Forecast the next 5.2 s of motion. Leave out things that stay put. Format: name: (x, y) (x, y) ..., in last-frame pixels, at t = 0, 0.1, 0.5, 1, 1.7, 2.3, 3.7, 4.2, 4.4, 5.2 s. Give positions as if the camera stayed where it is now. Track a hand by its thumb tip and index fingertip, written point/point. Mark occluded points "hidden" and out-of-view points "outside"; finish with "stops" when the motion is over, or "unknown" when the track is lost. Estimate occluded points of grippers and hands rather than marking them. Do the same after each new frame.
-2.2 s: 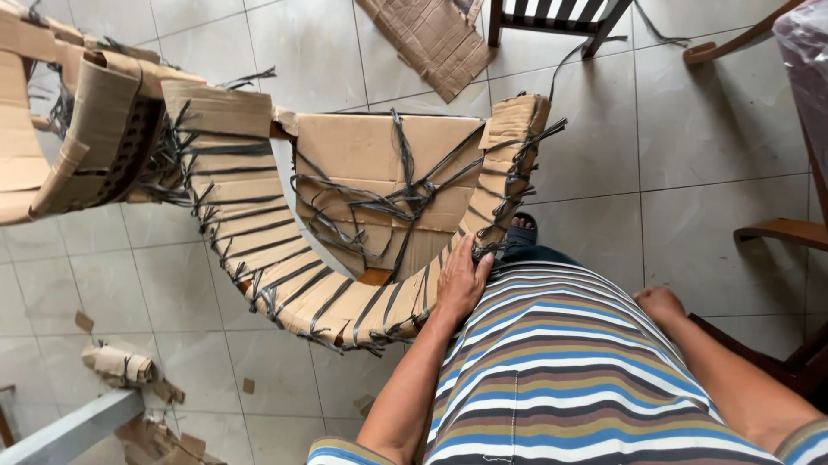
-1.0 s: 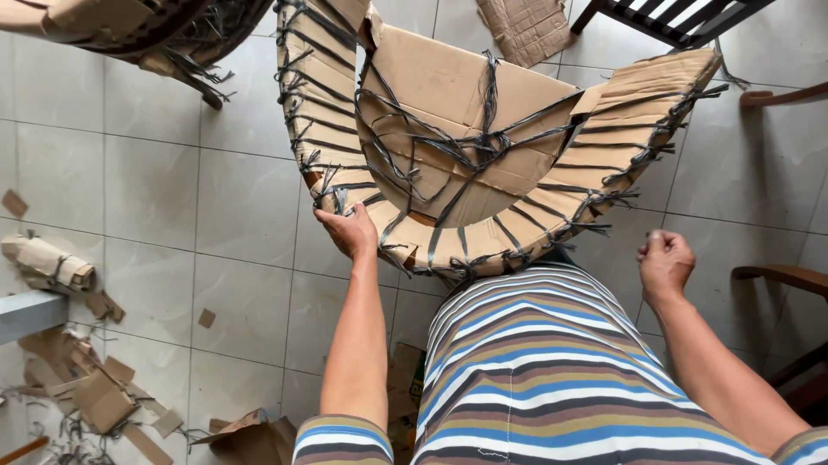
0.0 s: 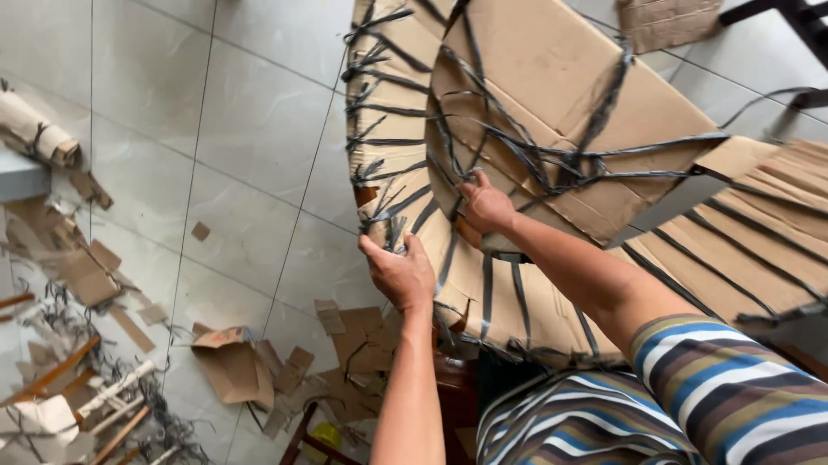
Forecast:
piece of black plastic string: (459, 161) (456, 161) (459, 168) (472, 216) (531, 358) (524, 359) (289, 368) (248, 346) (250, 328) (397, 156)
left hand: (406, 240)/(365, 233) (408, 238)/(366, 232) (405, 239)/(366, 233) (409, 237)/(369, 228) (511, 329)/(531, 337) (402, 316)/(420, 327) (268, 347)/(278, 332) (228, 338)/(238, 350) (216, 321)/(225, 334) (305, 133)/(308, 155)
right hand: (466, 207)/(460, 192) (464, 200)/(454, 185) (479, 200)/(475, 193) (500, 257)/(500, 235) (530, 417)/(524, 399) (606, 381)/(608, 358) (310, 379)/(319, 323) (263, 349)/(267, 349) (276, 332)/(277, 332) (470, 171)/(464, 173)

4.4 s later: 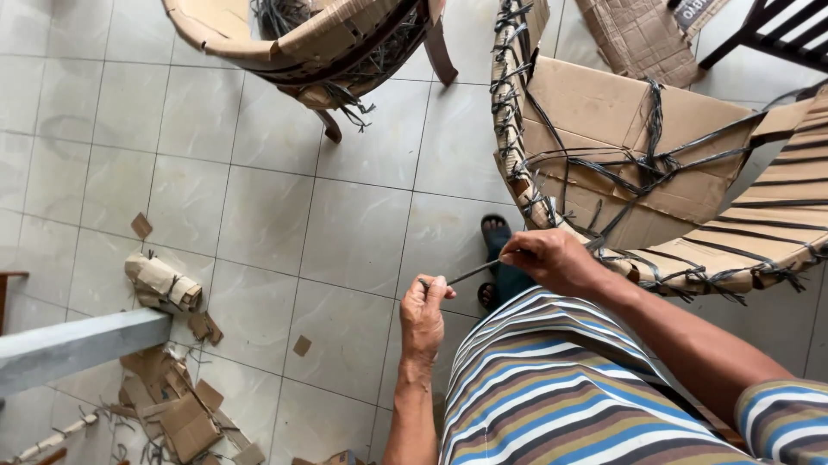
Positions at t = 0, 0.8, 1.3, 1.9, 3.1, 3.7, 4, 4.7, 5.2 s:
piece of black plastic string: (476, 269) (556, 120) (545, 119) (527, 115) (474, 46) (479, 35) (487, 32) (500, 11) (492, 51)
left hand: (442, 278)/(449, 291) (493, 121)/(493, 138) (462, 116)/(465, 126) (495, 119)/(493, 123) (425, 38)/(417, 53) (454, 12)/(448, 28) (480, 6)/(475, 21) outside/(501, 16) (496, 65)/(496, 70)
right hand: (504, 258)/(506, 257) (610, 115)/(604, 121) (599, 115)/(597, 117) (532, 115)/(526, 117) (555, 33)/(552, 51) (495, 87)/(494, 94) (495, 64)/(498, 70) (492, 21)/(486, 31) (499, 36)/(495, 47)

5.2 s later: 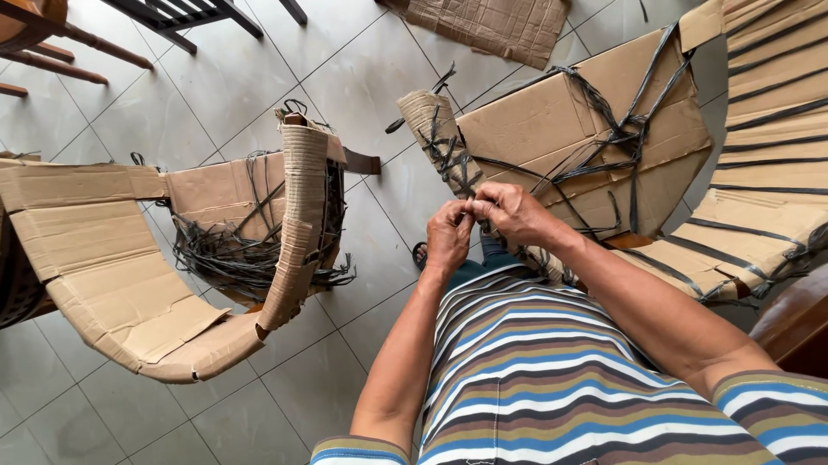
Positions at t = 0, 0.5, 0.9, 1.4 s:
piece of black plastic string: (468, 207) (479, 178) (471, 198) (469, 195)
left hand: (474, 207)/(476, 208) (478, 197)/(479, 193) (479, 199)/(489, 204) (463, 184)/(470, 198)
right hand: (473, 202)/(476, 211) (493, 191)/(499, 196) (474, 193)/(477, 192) (476, 200)/(472, 192)

